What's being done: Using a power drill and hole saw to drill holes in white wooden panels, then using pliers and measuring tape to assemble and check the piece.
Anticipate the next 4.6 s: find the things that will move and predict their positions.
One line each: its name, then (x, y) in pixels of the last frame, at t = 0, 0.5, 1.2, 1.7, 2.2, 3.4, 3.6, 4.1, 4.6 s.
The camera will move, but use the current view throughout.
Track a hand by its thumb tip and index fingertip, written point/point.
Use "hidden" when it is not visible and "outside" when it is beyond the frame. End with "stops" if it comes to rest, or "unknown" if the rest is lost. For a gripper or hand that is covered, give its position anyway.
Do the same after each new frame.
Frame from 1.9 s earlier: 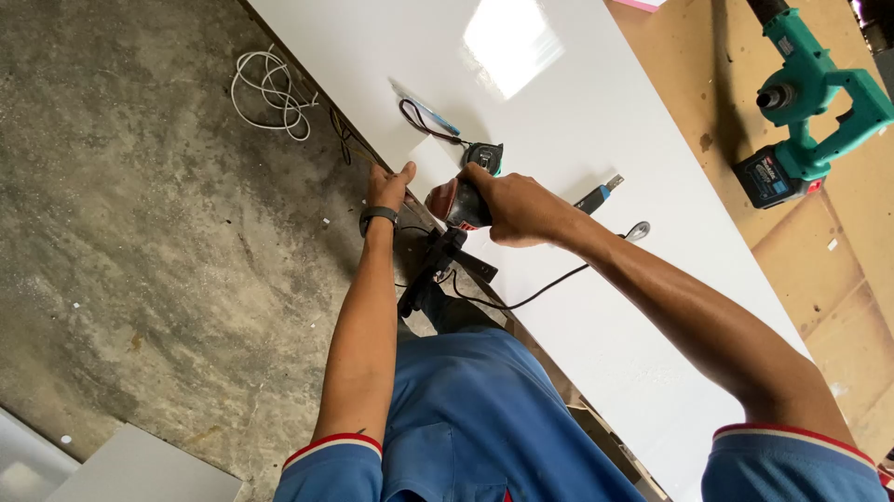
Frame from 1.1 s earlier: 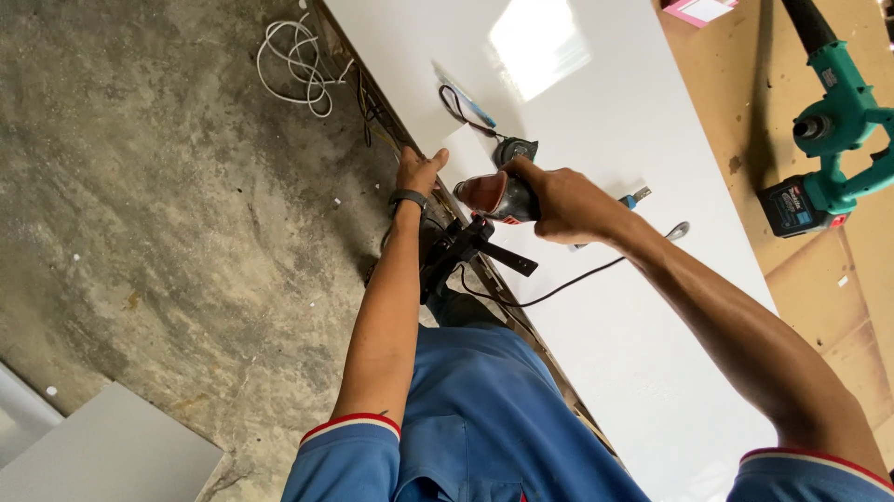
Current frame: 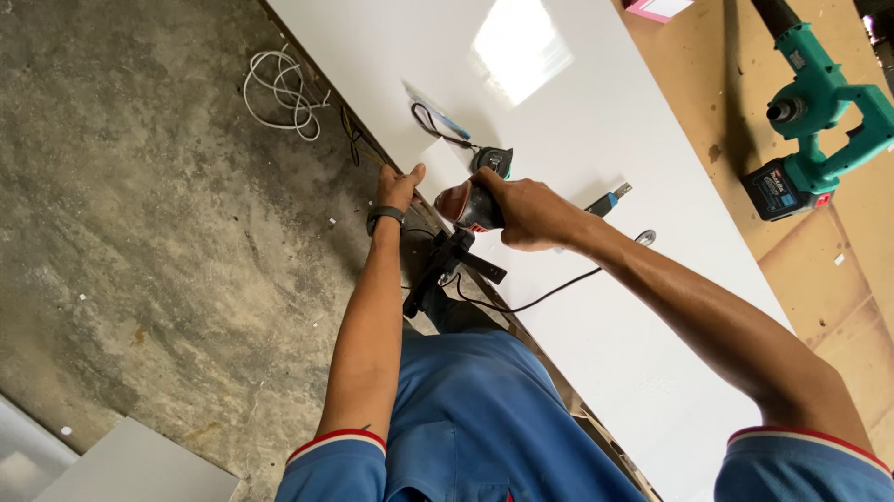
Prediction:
red corded power drill: (471, 205) (591, 209) (542, 238) (485, 211) (460, 202) (620, 221) (786, 296) (787, 399) (797, 371)
left hand: (423, 165)/(405, 178) (419, 165)/(404, 173) (417, 170)/(399, 181) (424, 170)/(407, 182) (426, 170)/(409, 181) (424, 170)/(414, 169) (427, 170)/(423, 167) (421, 188)/(406, 203) (404, 208)/(383, 205)
right hand: (510, 233)/(475, 183) (618, 264)/(596, 188) (554, 270)/(538, 206) (532, 250)/(505, 191) (515, 242)/(489, 186) (626, 274)/(630, 207) (747, 349)/(773, 283) (661, 377)/(673, 355) (689, 348)/(688, 326)

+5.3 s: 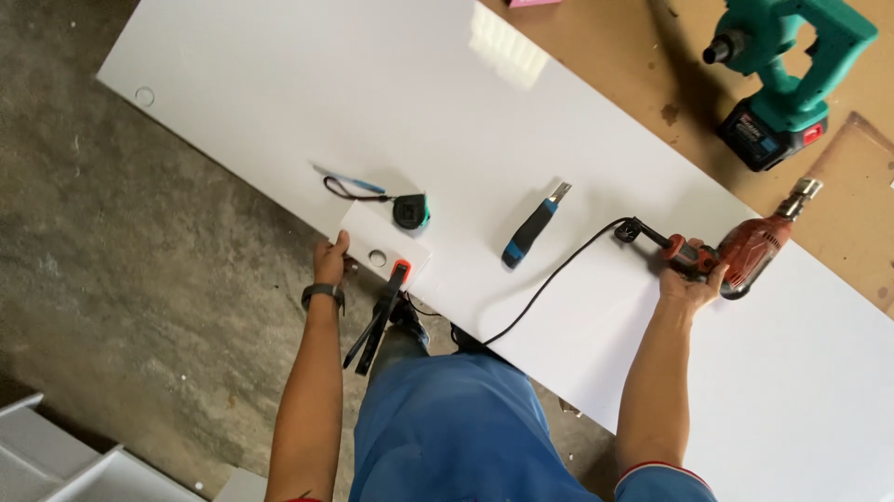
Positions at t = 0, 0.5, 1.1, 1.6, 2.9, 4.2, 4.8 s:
red corded power drill: (746, 254) (803, 318) stops
white guide block with a hole: (383, 245) (383, 245) (381, 237) (333, 274) (602, 501) stops
black bar clamp with orange pads: (384, 310) (384, 310) (378, 298) (433, 416) outside outside outside
left hand: (346, 229)/(345, 238) (378, 234)/(381, 247) (388, 236)/(390, 250) (338, 277)/(346, 268) (499, 342)/(490, 338) (284, 203)/(284, 208) (98, 77)/(116, 82)
right hand: (726, 265)/(722, 251) (428, 335)/(449, 280) (373, 310)/(376, 313) (430, 429)/(429, 421) outside (488, 393)/(483, 390) (384, 345)/(377, 329)

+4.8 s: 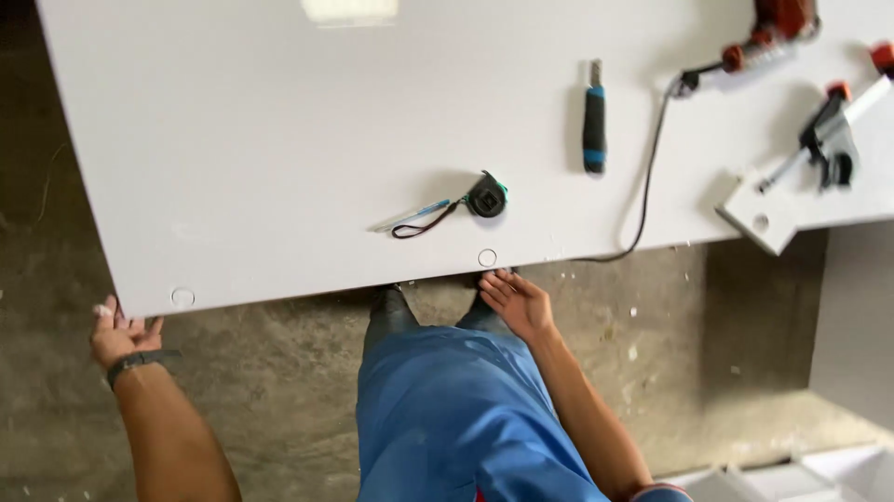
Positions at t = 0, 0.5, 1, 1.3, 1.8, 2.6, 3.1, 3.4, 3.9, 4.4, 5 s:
white guide block with a hole: (763, 213) (763, 213) (763, 213) (763, 213) (763, 213) (739, 123) (756, 122) (738, 135) (707, 151) (696, 135) (691, 134)
black bar clamp with orange pads: (833, 139) (833, 139) (833, 139) (833, 139) (833, 139) (833, 139) (833, 139) (833, 139) (833, 139) outside outside
large glossy white panel: (496, 105) (522, 115) (518, 120) (524, 121) (632, 74) stops
left hand: (97, 312)/(107, 304) (111, 264)/(118, 267) (92, 278)/(98, 282) (92, 268)/(101, 271) unknown
right hand: (516, 276)/(498, 273) (510, 276)/(492, 276) (525, 274)/(498, 260) (520, 264)/(487, 247) (517, 281)/(496, 274) (709, 151)/(716, 122) (741, 145)/(759, 116) (739, 164)/(752, 138) (735, 169)/(746, 149) (760, 99)/(800, 27) (784, 74)/(802, 0)

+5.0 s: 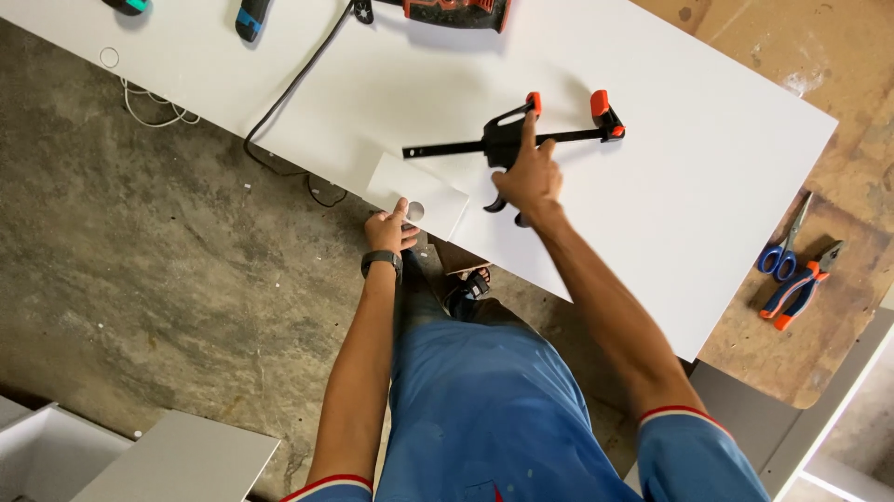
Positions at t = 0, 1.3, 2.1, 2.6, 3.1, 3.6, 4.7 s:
white guide block with a hole: (418, 197) (415, 188) (409, 196) (407, 195) (412, 195) (416, 197) (415, 169)
black bar clamp with orange pads: (508, 146) (449, 254) (422, 266) (431, 260) (420, 257) (429, 256) (449, 236)
left hand: (404, 198)/(402, 213) (409, 198)/(400, 205) (428, 221)/(434, 215) (429, 224)/(436, 216) (434, 221)/(443, 217) (439, 221)/(445, 216) (421, 201)/(433, 215)
right hand: (503, 180)/(541, 109) (433, 258)/(434, 265) (403, 279)/(428, 260) (418, 272)/(419, 276) (400, 273)/(412, 271) (403, 283)/(403, 296) (491, 267)/(511, 217)

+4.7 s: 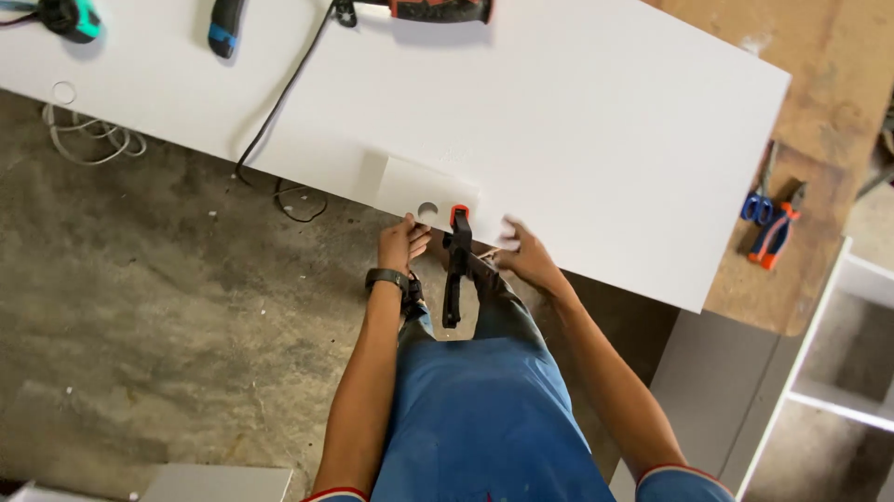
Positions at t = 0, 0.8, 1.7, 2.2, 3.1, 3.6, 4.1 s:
red corded power drill: (447, 8) (447, 8) outside (380, 74) (654, 81) (478, 127) (466, 155)
left hand: (408, 213)/(421, 225) (398, 205)/(398, 226) (386, 199)/(374, 201) (384, 194)/(364, 202) (379, 285)/(372, 275) (387, 168)/(387, 178) (386, 171)/(387, 183)
right hand: (491, 267)/(500, 216) (452, 226)/(445, 179) outside (411, 79)/(378, 101) (635, 256)/(584, 173) (478, 188)/(427, 145) (478, 187)/(418, 164)

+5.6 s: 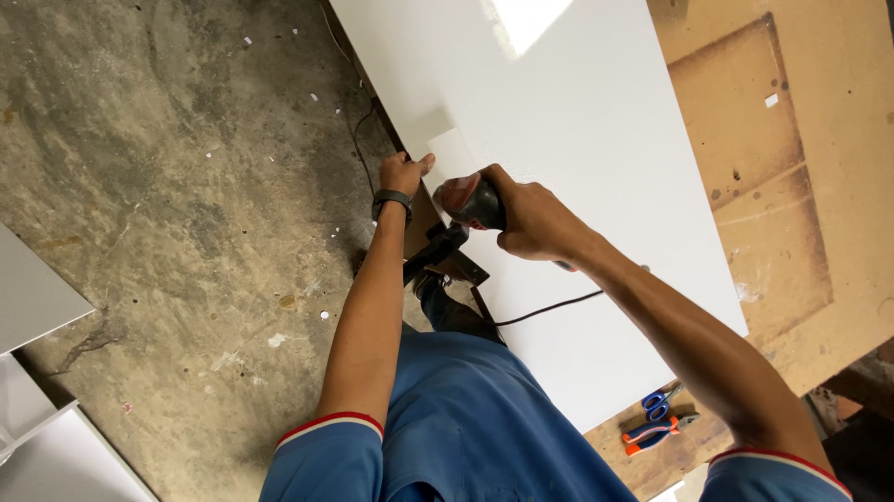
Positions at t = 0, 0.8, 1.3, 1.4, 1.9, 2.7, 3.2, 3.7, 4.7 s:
red corded power drill: (471, 202) (470, 205) (469, 207) (470, 207) (467, 209) (470, 208) (677, 260) (620, 311) (674, 296)
left hand: (433, 159)/(419, 174) (432, 160)/(422, 173) (433, 160)/(422, 174) (433, 161)/(422, 175) (432, 160)/(424, 173) (433, 160)/(425, 172) (434, 158)/(426, 164) (424, 153)/(420, 172) (395, 165)/(385, 180)
right hand: (509, 238)/(478, 188) (510, 238)/(477, 190) (512, 237)/(474, 188) (512, 237)/(474, 188) (510, 237)/(467, 190) (510, 236)/(472, 187) (682, 313)/(683, 248) (605, 338)/(609, 305) (661, 306)/(657, 286)

